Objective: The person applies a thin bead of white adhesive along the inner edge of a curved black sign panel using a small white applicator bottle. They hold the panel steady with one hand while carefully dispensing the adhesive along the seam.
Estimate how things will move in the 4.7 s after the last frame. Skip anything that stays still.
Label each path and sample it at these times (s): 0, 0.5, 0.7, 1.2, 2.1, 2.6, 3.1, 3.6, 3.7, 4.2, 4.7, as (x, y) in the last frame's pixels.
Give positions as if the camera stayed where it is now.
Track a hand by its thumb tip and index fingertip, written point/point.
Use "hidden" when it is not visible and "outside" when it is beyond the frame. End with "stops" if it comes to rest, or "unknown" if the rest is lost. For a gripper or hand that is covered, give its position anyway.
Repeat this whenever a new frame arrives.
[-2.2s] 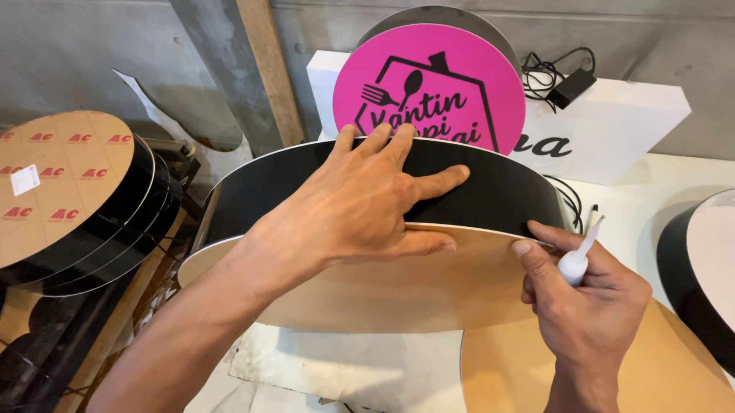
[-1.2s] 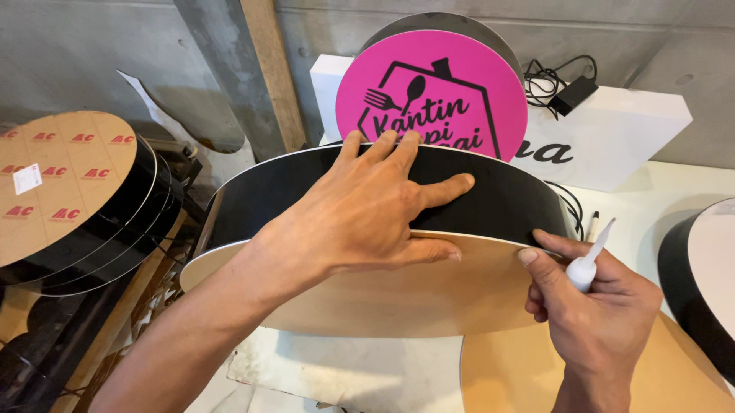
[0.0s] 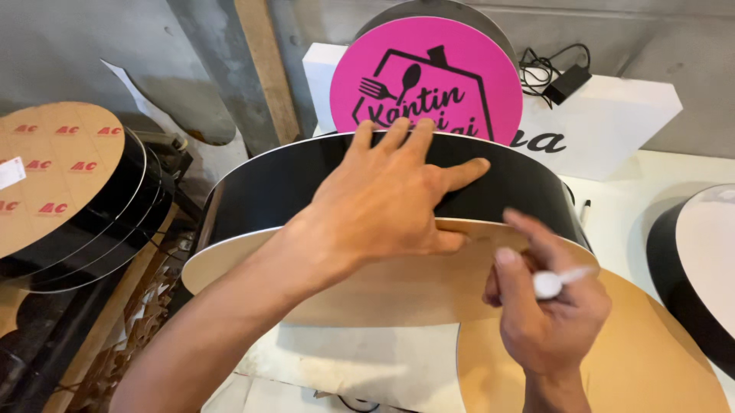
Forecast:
round black-sided sign box with tan face: (388, 229) (403, 225) (401, 223) (401, 226) (369, 238) (375, 232) (378, 235) (381, 234) (379, 234) stops
small white glue bottle: (550, 283) (508, 248) (535, 244) (573, 251) (571, 277) (572, 284) (580, 286) (645, 276) (648, 279) (673, 276) (648, 261)
left hand: (463, 242)/(487, 159) (364, 246)/(362, 120) (332, 249)/(315, 136) (360, 257)/(347, 143) (390, 247)/(404, 168) (418, 249)/(427, 159) (418, 247)/(431, 166) (414, 245)/(434, 176) (415, 247)/(434, 176) (414, 247)/(430, 176) (407, 249)/(425, 176)
right hand: (507, 249)/(511, 215) (461, 216)/(470, 209) (488, 210)/(500, 202) (521, 212)/(536, 205) (526, 240)/(536, 228) (530, 247)/(543, 237) (533, 249)/(546, 238) (640, 284)/(641, 259) (650, 279)/(646, 259) (694, 291)/(688, 273) (679, 259)/(653, 249)

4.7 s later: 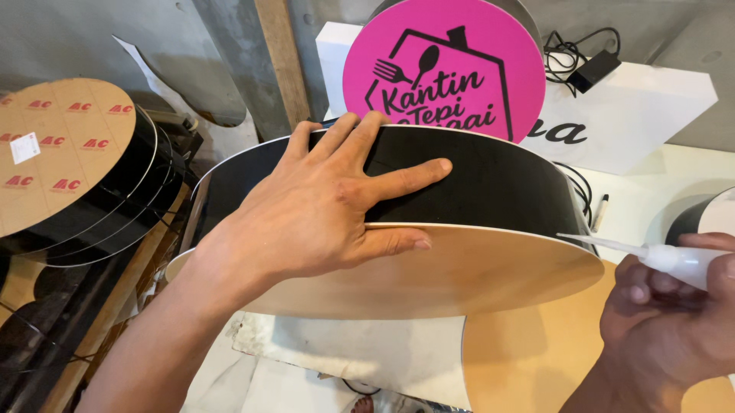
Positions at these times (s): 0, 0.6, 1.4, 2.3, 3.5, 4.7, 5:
round black-sided sign box with tan face: (388, 224) (384, 222) (379, 221) (380, 224) (392, 224) (411, 230) (428, 226)
small white glue bottle: (683, 264) (663, 259) (661, 253) (681, 273) (607, 262) (537, 262) (606, 258)
left hand: (424, 242)/(447, 165) (422, 240)/(444, 159) (419, 240)/(440, 159) (420, 242)/(441, 161) (421, 254)/(465, 166) (437, 249)/(490, 125) (323, 270)/(294, 153)
right hand: (720, 264)/(689, 252) (698, 253)/(671, 246) (691, 248)/(669, 242) (643, 272)/(704, 254) (549, 233)/(560, 223) (485, 234)/(498, 213) (547, 222)/(564, 207)

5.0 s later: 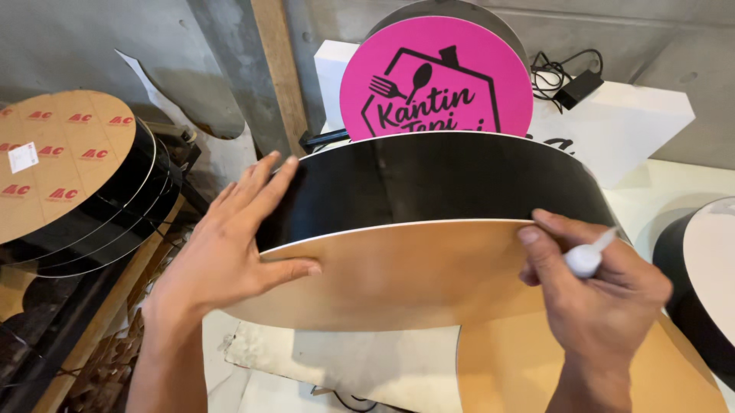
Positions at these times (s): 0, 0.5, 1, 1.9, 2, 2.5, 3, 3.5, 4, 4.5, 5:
round black-sided sign box with tan face: (419, 229) (430, 235) (372, 239) (388, 236) (387, 235) (369, 238) (374, 235) stops
small white glue bottle: (585, 259) (612, 269) (587, 290) (649, 290) (641, 288) (602, 288) (666, 309) (689, 308) (687, 290) (679, 285) (682, 285)
left hand: (319, 271)/(294, 160) (348, 261)/(337, 157) (398, 265)/(402, 154) (400, 265)/(416, 163) (395, 263)/(410, 162) (506, 293)/(523, 207) (530, 266)/(541, 227) (525, 266)/(534, 228) stops
right hand: (531, 226)/(546, 212) (563, 232)/(577, 218) (542, 261)/(555, 248) (651, 295)/(662, 267) (638, 288)/(667, 261) (594, 288)/(635, 278) (667, 315)/(682, 297) (698, 313)/(687, 306) (709, 283)/(664, 279) (694, 272)/(653, 273) (695, 270)/(660, 273)

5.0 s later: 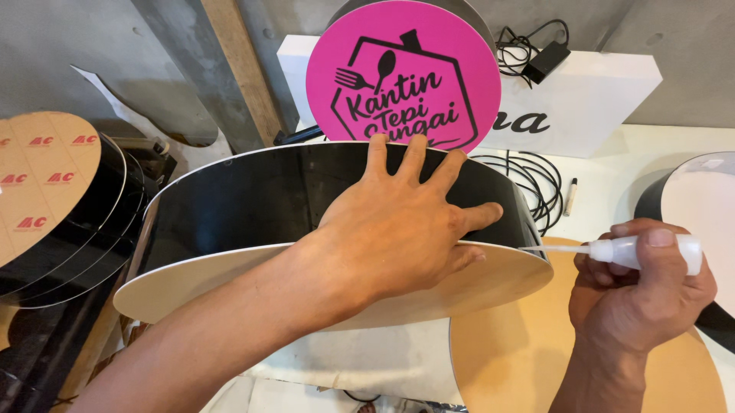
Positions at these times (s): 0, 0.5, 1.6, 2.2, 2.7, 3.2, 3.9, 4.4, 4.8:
round black-sided sign box with tan face: (335, 235) (337, 236) (334, 240) (338, 236) (348, 234) (344, 231) (326, 231) (341, 213) (341, 212)
small white glue bottle: (641, 252) (581, 270) (574, 279) (537, 292) (534, 271) (540, 251) (527, 255) (518, 233) (531, 236)
left hand: (484, 248)/(498, 209) (485, 252)/(502, 209) (483, 259)/(501, 220) (436, 259)/(509, 155) (280, 272)/(236, 134) (314, 248)/(284, 135) (399, 244)/(367, 97) (333, 193)/(325, 174) (153, 263)/(137, 251)
right hand: (651, 237)/(620, 242) (545, 263)/(563, 257) (522, 254)/(533, 251) (493, 260)/(493, 235) (485, 234)/(497, 223) (493, 213)/(506, 203) (487, 223)/(496, 205) (471, 198)/(480, 190) (477, 200)/(491, 193)

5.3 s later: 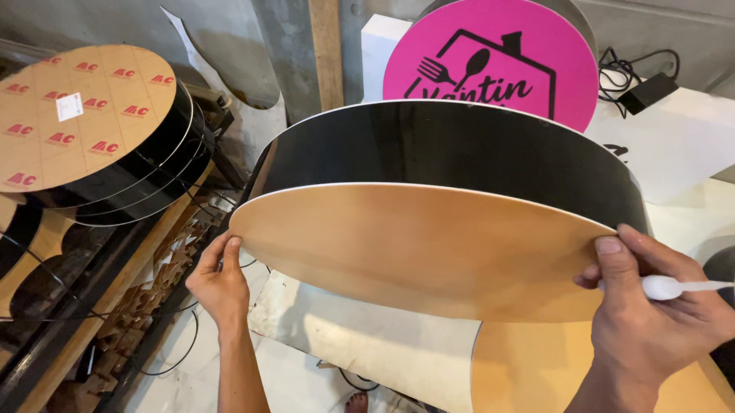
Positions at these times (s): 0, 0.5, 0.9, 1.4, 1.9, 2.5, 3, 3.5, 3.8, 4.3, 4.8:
round black-sided sign box with tan face: (436, 209) (451, 214) (450, 218) (457, 216) (460, 211) (459, 248) (456, 254) (450, 259) (450, 263) (452, 270) (456, 273)
small white glue bottle: (663, 287) (671, 296) (675, 299) (661, 306) (660, 336) outside outside outside outside outside (675, 371)
left hand: (236, 239)/(229, 231) (304, 201)/(294, 184) (487, 239)/(509, 91) (477, 247)/(526, 71) (456, 278)/(499, 127) (446, 313)/(464, 178) (413, 314)/(448, 187) (407, 321)/(442, 192) (407, 324)/(444, 194) (406, 330)/(444, 202) (406, 332)/(444, 204)
right hand: (612, 234)/(626, 234) (625, 241)/(638, 239) (631, 246)/(642, 242) (615, 253)/(641, 247) (613, 324)/(655, 285) outside outside/(734, 331) outside/(731, 327) outside outside (636, 372)/(690, 355)

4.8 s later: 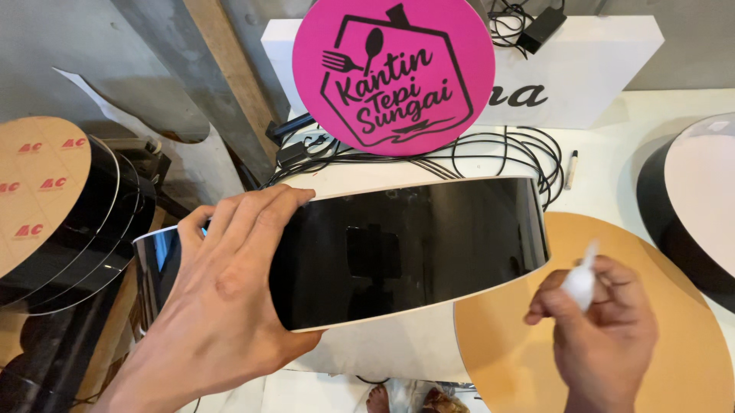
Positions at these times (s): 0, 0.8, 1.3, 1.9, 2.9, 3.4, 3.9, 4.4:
round black-sided sign box with tan face: (345, 259) (354, 283) (355, 289) (354, 292) (360, 287) (375, 263) (383, 215) (389, 213)
small white glue bottle: (579, 283) (583, 310) (584, 309) (587, 306) (599, 300) (544, 351) (551, 286) (584, 264)
left hand: (317, 330)/(307, 199) (337, 353)/(335, 214) (335, 364)/(337, 221) (326, 360)/(333, 219) (366, 350)/(349, 220) (408, 313)/(421, 187) (387, 290)/(336, 130) (304, 288)/(261, 182)
right hand: (549, 295)/(587, 266) (532, 293)/(555, 274) (537, 297)/(561, 264) (541, 297)/(562, 268) (559, 288)/(573, 262) (498, 319)/(518, 291) (498, 255)/(520, 242) (536, 233)/(557, 225)

